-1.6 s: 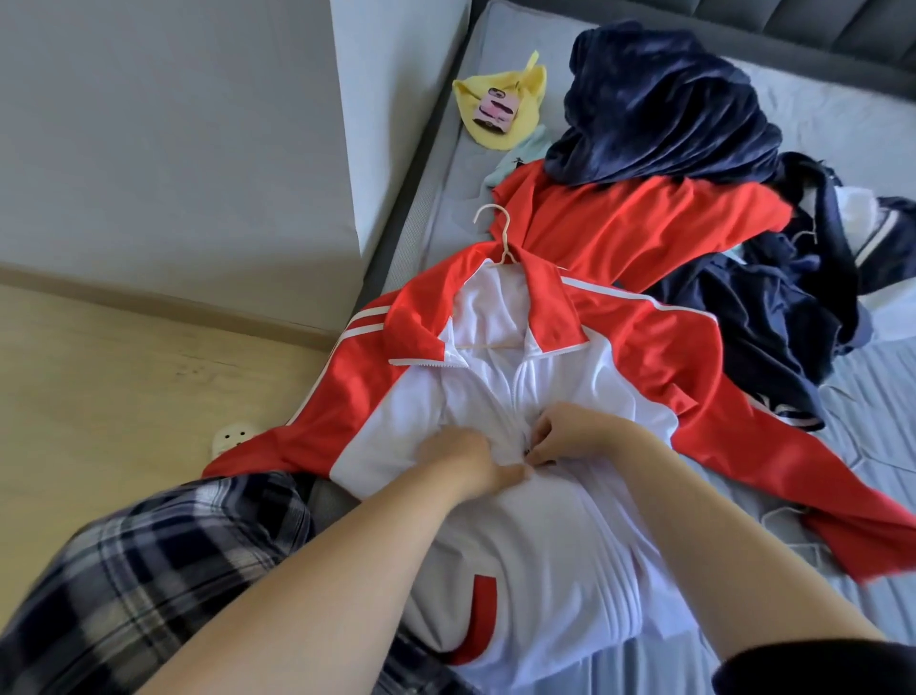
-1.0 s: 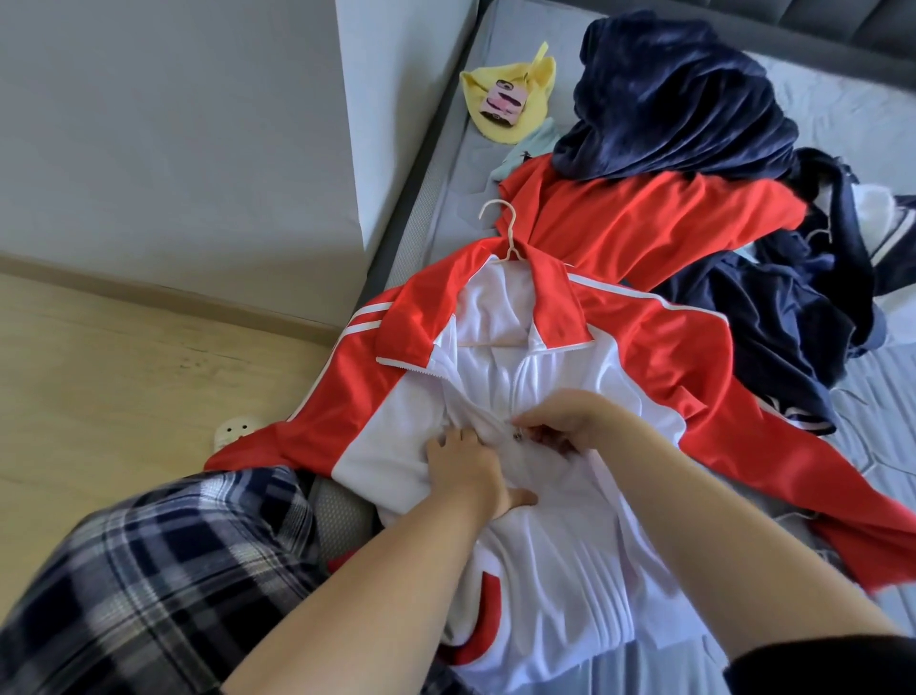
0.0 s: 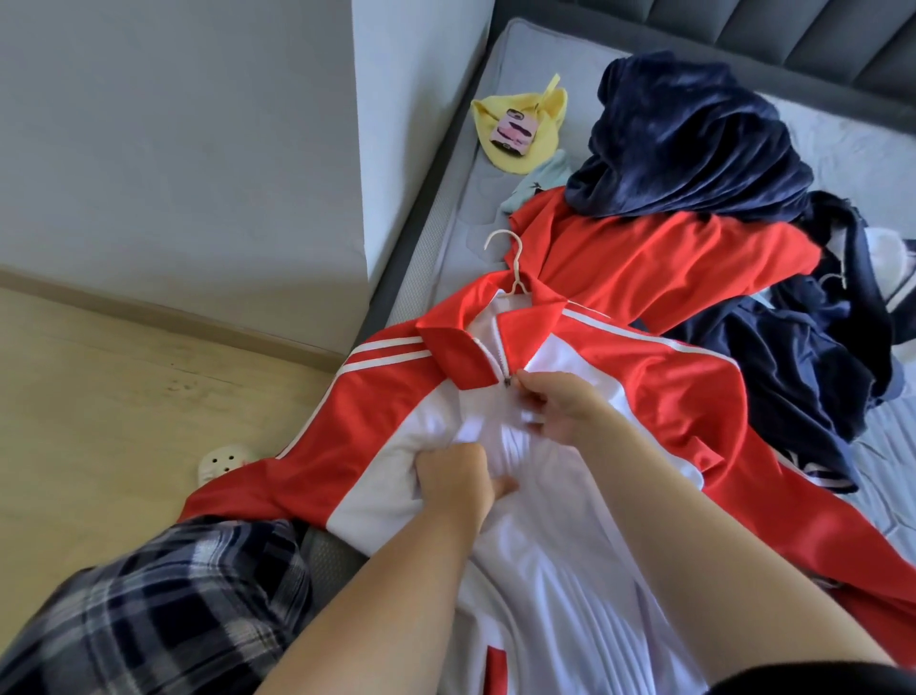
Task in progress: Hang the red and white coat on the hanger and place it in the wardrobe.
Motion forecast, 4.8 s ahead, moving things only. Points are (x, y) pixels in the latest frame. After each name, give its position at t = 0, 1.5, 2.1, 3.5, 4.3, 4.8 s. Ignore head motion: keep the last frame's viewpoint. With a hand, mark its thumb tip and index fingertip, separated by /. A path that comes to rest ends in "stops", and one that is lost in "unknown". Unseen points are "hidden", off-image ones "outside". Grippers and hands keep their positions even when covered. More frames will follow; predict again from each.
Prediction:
red and white jacket: (530, 494) (529, 475) (505, 457) hidden hidden hidden
pale pink wire hanger: (517, 285) (515, 277) (500, 203) hidden hidden hidden
left hand: (514, 473)/(476, 465) (520, 458)/(482, 458) (385, 255)/(382, 250) unknown
right hand: (510, 378)/(514, 384) (551, 291)/(567, 321) (544, 188)/(600, 260) unknown

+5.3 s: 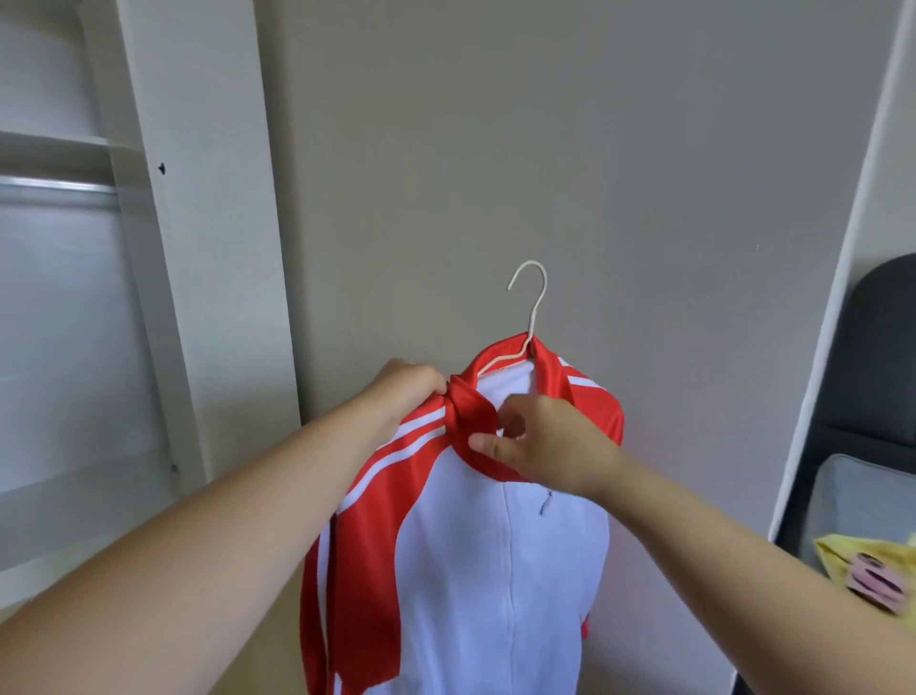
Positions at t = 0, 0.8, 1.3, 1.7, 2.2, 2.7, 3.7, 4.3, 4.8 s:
red and white jacket: (465, 530) (533, 589) (521, 605) (517, 601) (545, 561) (553, 572) (482, 569) (576, 621) outside
pale pink wire hanger: (528, 342) (597, 380) (591, 427) (548, 394) (557, 353) (556, 385) (504, 330) (613, 380) outside
left hand: (439, 393)/(446, 396) (482, 399)/(474, 415) (466, 417)/(447, 440) (439, 393)/(432, 411) (463, 426)/(464, 435) (464, 469)/(466, 512) (418, 340)/(409, 373) (525, 386)/(510, 420) (879, 265)/(841, 303)
right hand: (466, 438)/(496, 435) (577, 383)/(569, 407) (600, 414)/(595, 425) (577, 437)/(586, 465) (596, 403)/(602, 424) (597, 420)/(614, 452) (599, 447)/(611, 470) (647, 411)/(690, 439) outside

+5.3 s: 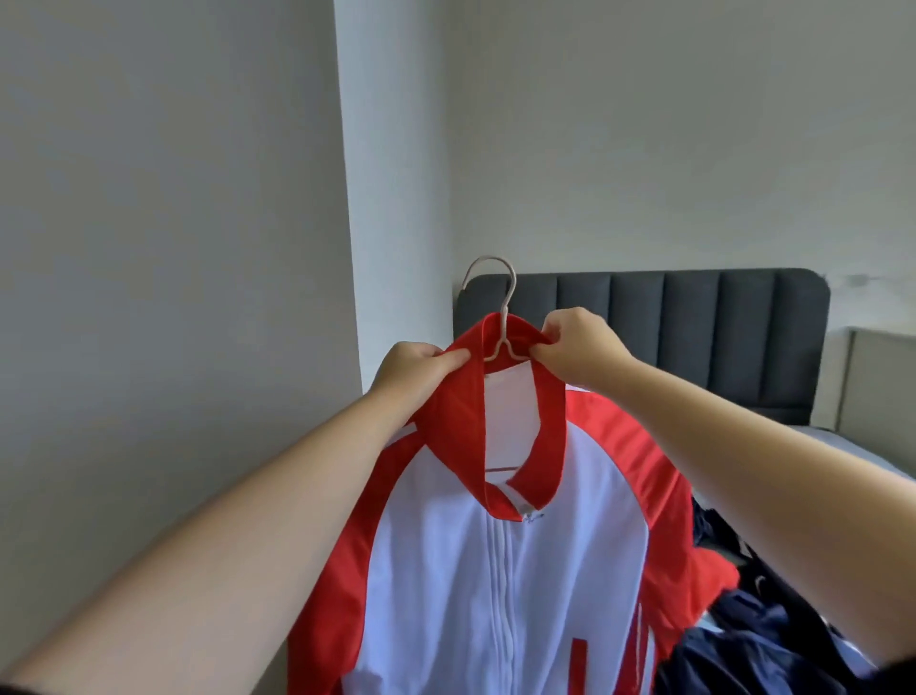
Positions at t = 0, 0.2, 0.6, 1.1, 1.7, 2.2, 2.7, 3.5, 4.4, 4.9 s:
red and white jacket: (494, 537) (510, 550) (516, 563) (510, 574) (451, 546) (84, 570) outside outside hidden hidden
pale pink wire hanger: (502, 341) (516, 355) (525, 362) (500, 357) (440, 285) (80, 367) outside outside hidden hidden
left hand: (466, 344)/(462, 374) (464, 346)/(466, 383) (456, 370)/(456, 394) (439, 375)/(438, 396) (354, 342)/(333, 380) outside outside outside unknown
right hand: (527, 345)/(547, 354) (546, 362)/(564, 373) (582, 358)/(593, 371) (559, 389)/(564, 390) (499, 320)/(529, 351) (138, 383)/(167, 404) (4, 359)/(27, 352) outside unknown

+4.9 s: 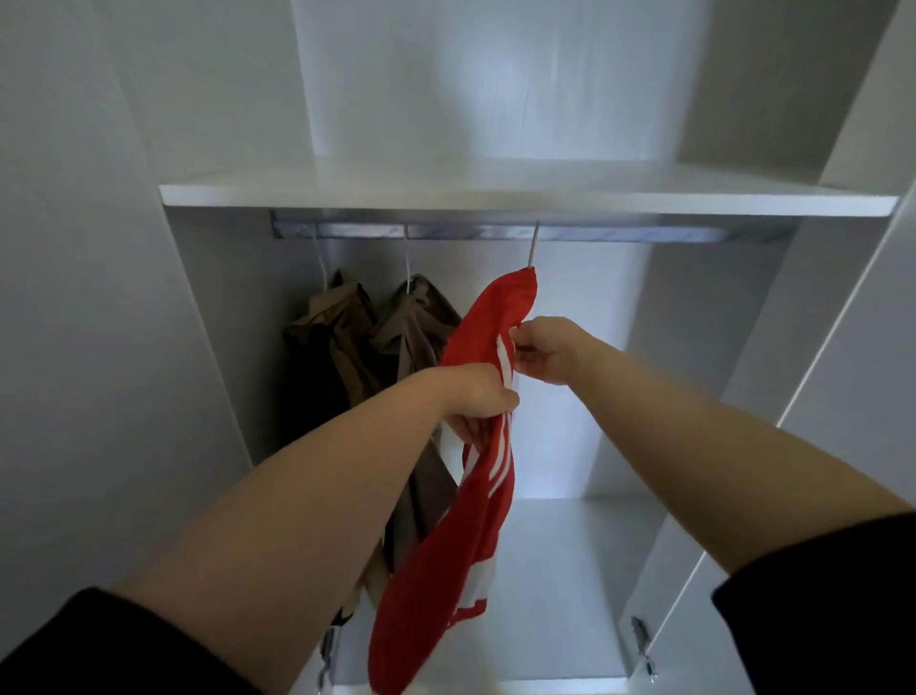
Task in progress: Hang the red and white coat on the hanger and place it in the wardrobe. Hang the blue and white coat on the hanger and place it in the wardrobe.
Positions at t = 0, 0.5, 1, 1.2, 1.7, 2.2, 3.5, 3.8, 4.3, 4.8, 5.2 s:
red and white jacket: (465, 480) (460, 392) (474, 385) (484, 368) (484, 368) (484, 368) hidden hidden hidden hidden hidden
pale pink wire hanger: (531, 264) (479, 235) (486, 254) (488, 252) (488, 252) hidden hidden hidden hidden hidden hidden
left hand: (506, 399)/(496, 424) (476, 315)/(472, 336) (496, 349)/(485, 361) (547, 336)/(535, 332) (861, 456)/(896, 367) unknown
right hand: (511, 341)/(503, 336) (477, 289)/(468, 285) (537, 328)/(526, 322) (592, 336)/(582, 333) outside unknown

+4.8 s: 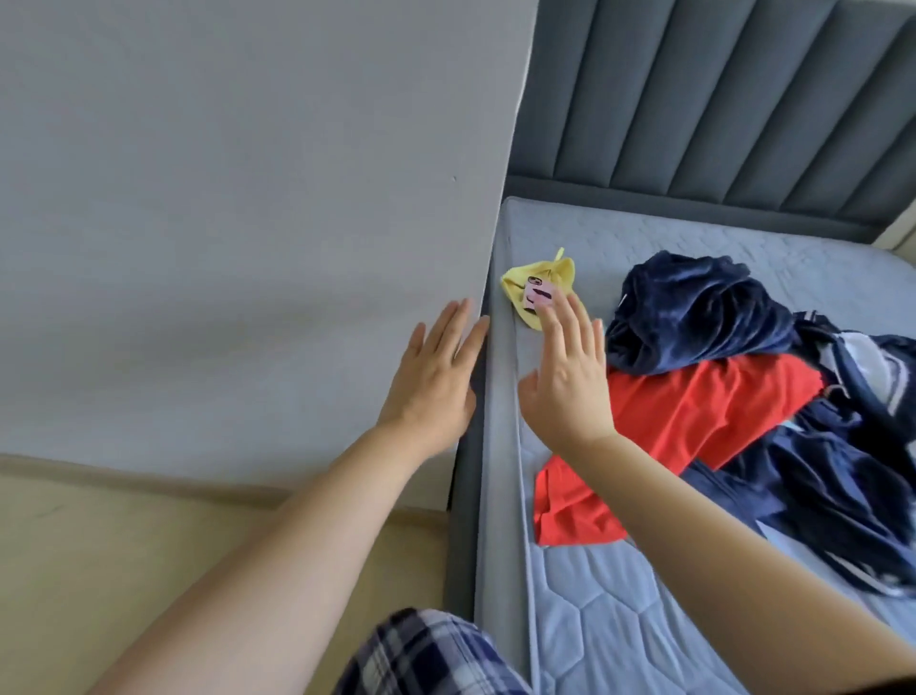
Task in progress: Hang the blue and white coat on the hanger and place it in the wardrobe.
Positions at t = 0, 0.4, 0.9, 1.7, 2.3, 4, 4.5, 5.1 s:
navy and white jacket: (870, 380) (870, 380) (870, 380) (870, 380) (883, 404) (742, 542) (730, 563) (739, 577)
left hand: (463, 380)/(479, 311) (607, 456)/(618, 386) (689, 513)/(699, 454) (703, 548)/(709, 463) (702, 542)/(709, 467) (581, 504)/(602, 518) (602, 518)/(618, 505) (609, 558)/(663, 519)
right hand: (543, 375)/(543, 303) (693, 467)/(697, 402) (755, 511)/(780, 468) (803, 489)/(798, 470) (840, 454)/(829, 458) unknown

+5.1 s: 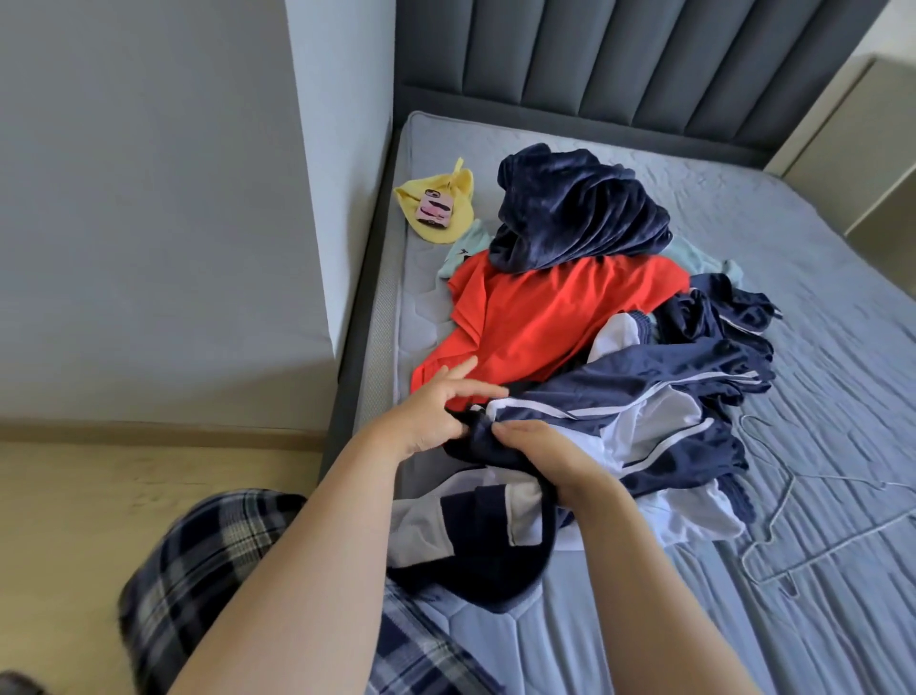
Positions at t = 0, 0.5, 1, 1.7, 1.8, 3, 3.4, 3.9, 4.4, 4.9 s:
navy and white jacket: (601, 451) (585, 444) (527, 393) (556, 448) (559, 444) hidden outside outside outside outside
left hand: (458, 430)/(507, 386) (428, 359)/(440, 356) (355, 314)/(396, 331) (428, 402)/(377, 390) (439, 404)/(417, 382) unknown
right hand: (487, 429)/(473, 444) (550, 434)/(554, 427) (602, 320)/(610, 263) (470, 399)/(485, 417) (460, 409)/(466, 419) unknown

